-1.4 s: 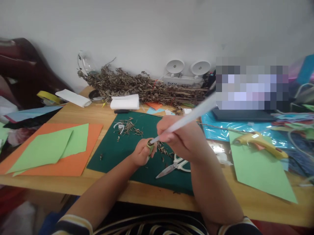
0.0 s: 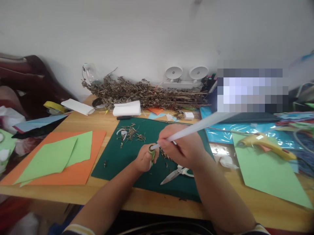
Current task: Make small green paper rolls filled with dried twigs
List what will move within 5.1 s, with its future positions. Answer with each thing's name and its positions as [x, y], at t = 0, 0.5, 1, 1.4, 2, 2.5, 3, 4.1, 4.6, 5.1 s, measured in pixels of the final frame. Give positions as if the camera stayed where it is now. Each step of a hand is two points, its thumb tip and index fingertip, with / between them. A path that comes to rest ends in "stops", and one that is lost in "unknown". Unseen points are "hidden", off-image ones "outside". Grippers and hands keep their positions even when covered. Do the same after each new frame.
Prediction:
long translucent glue stick: [206, 122] [190, 111] [211, 124] [206, 121] [196, 110] [200, 121] [190, 118] [202, 117] [191, 103] [183, 102]
right hand: [158, 142]/[158, 147] [155, 142]/[157, 149] [156, 139]/[158, 144] [160, 139]/[162, 146] [158, 140]/[160, 146] [158, 140]/[161, 146] [156, 140]/[159, 147] [157, 143]/[160, 148] [157, 137]/[160, 142] [152, 147]/[154, 148]

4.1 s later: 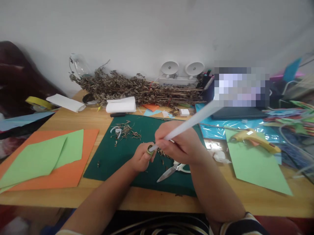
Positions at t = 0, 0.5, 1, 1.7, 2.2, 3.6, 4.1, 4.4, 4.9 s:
long translucent glue stick: [204, 114] [191, 99] [183, 98] [190, 98] [194, 98] [198, 116] [185, 99] [190, 99] [194, 99]
right hand: [155, 142]/[157, 147] [155, 136]/[158, 141] [149, 147]/[152, 148] [156, 137]/[158, 143] [155, 140]/[158, 144] [159, 141]/[159, 147] [155, 138]/[156, 144] [155, 138]/[157, 144] [157, 136]/[157, 141]

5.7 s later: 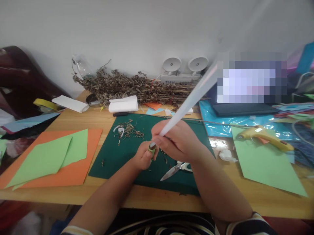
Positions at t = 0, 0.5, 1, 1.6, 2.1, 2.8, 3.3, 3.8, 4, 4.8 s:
long translucent glue stick: [195, 96] [208, 115] [193, 104] [211, 117] [192, 111] [200, 114] [213, 119] [213, 119] [195, 111] [186, 98]
right hand: [156, 138]/[160, 143] [158, 137]/[161, 142] [157, 141]/[159, 146] [166, 135]/[165, 141] [151, 144]/[157, 149] [159, 141]/[161, 147] [164, 138]/[165, 144] [162, 138]/[163, 145] [156, 138]/[160, 144] [151, 140]/[158, 146]

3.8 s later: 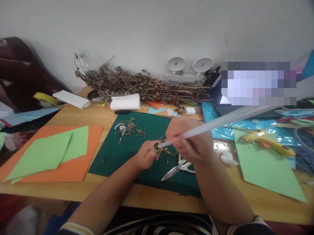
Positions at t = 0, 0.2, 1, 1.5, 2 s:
long translucent glue stick: [225, 120] [204, 112] [195, 98] [183, 89] [185, 92]
right hand: [170, 138]/[169, 145] [163, 138]/[165, 144] [157, 139]/[163, 145] [152, 139]/[159, 146] [152, 141]/[157, 149]

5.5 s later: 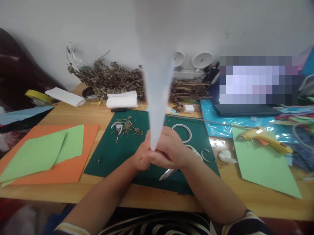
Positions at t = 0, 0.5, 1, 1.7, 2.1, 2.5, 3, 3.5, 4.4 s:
long translucent glue stick: [158, 88] [205, 111] [197, 102] [220, 120] [211, 119] [227, 124] [211, 114] [209, 115] [207, 114]
right hand: [145, 152]/[150, 157] [160, 140]/[164, 150] [151, 144]/[159, 151] [161, 143]/[162, 150] [154, 149]/[157, 153] [161, 146]/[161, 150] [155, 146]/[159, 150] stops

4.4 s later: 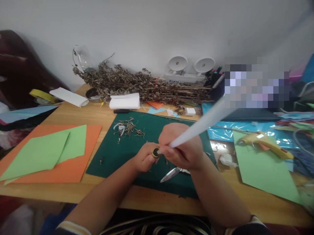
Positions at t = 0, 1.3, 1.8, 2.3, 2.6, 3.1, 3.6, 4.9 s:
long translucent glue stick: [211, 118] [202, 103] [196, 98] [198, 97] [204, 113] [205, 114] [204, 114] [194, 93]
left hand: [155, 159]/[155, 163] [153, 158]/[154, 163] [153, 158]/[161, 159] [153, 158]/[155, 163] [152, 158]/[154, 163] [153, 155]/[154, 163] [155, 157]/[157, 163] [153, 156]/[154, 163]
right hand: [159, 148]/[163, 153] [159, 145]/[162, 150] [155, 146]/[159, 150] [160, 140]/[162, 148] [163, 138]/[163, 146] [165, 136]/[165, 143] [159, 144]/[162, 150] [160, 140]/[163, 144]

